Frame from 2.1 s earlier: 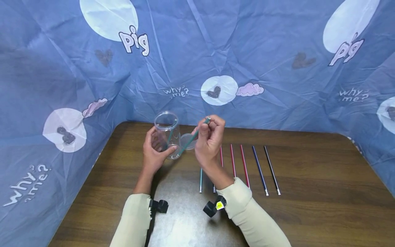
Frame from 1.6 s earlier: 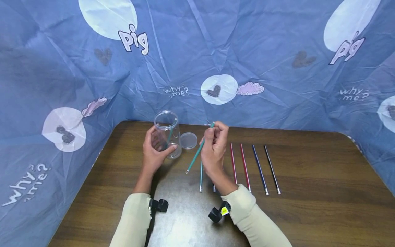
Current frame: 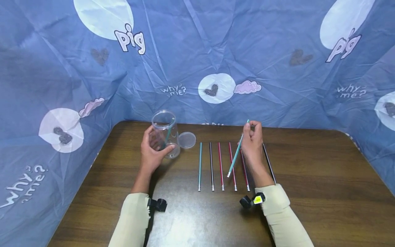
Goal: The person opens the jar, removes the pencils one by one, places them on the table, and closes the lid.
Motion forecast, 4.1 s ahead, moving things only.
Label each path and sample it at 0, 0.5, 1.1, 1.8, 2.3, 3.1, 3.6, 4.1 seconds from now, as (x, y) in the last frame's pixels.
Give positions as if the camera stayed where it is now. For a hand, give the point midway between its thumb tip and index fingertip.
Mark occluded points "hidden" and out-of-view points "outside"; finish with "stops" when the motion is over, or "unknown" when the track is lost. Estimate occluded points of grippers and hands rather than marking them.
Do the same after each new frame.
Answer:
green pencil: (238, 150) (259, 148) (285, 149) (286, 159) (281, 167) stops
right hand: (243, 124) (265, 123) (290, 124) (282, 133) (272, 143) (270, 147) stops

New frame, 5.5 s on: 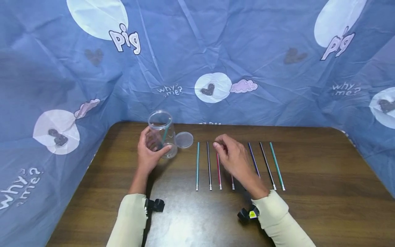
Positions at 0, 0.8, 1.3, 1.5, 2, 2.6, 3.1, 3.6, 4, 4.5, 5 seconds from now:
right hand: (212, 142) (186, 144) (165, 124) (162, 122) (165, 122) (167, 122) (167, 122) (168, 122) (165, 125) (162, 125) (161, 123)

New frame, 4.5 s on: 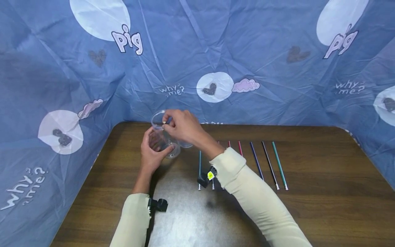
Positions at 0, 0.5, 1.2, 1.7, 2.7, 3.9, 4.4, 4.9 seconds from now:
green pencil: (167, 136) (166, 135) (167, 130) (167, 127) (168, 122) (179, 114) (201, 117) (215, 135)
right hand: (164, 125) (163, 123) (164, 114) (165, 112) (164, 108) (184, 100) (203, 103) (216, 115)

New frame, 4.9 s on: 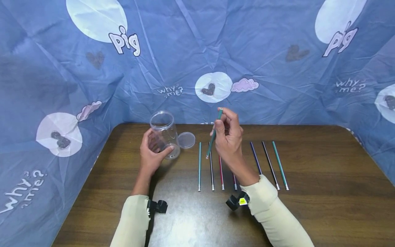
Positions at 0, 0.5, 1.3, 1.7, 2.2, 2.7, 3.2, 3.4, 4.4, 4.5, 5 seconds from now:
green pencil: (214, 135) (232, 144) (246, 145) (264, 141) (282, 142) (291, 151) (293, 158) (293, 159) (292, 165) stops
right hand: (215, 116) (229, 124) (239, 128) (258, 124) (276, 123) (282, 130) (283, 137) (282, 139) (281, 147) stops

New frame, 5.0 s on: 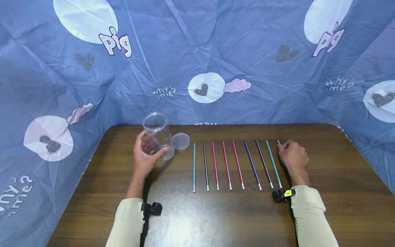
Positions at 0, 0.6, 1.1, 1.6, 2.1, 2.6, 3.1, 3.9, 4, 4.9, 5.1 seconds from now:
right hand: (276, 146) (279, 142) (274, 134) (247, 135) (218, 140) (198, 139) (182, 141) (175, 145) (174, 144) stops

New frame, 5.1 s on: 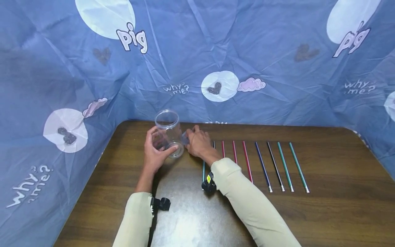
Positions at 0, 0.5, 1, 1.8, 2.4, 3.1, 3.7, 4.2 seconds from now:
clear round plastic lid: (188, 137) (195, 121) (197, 110) (177, 111) (166, 116) stops
right hand: (185, 139) (190, 122) (193, 110) (176, 110) (165, 115) (165, 117) stops

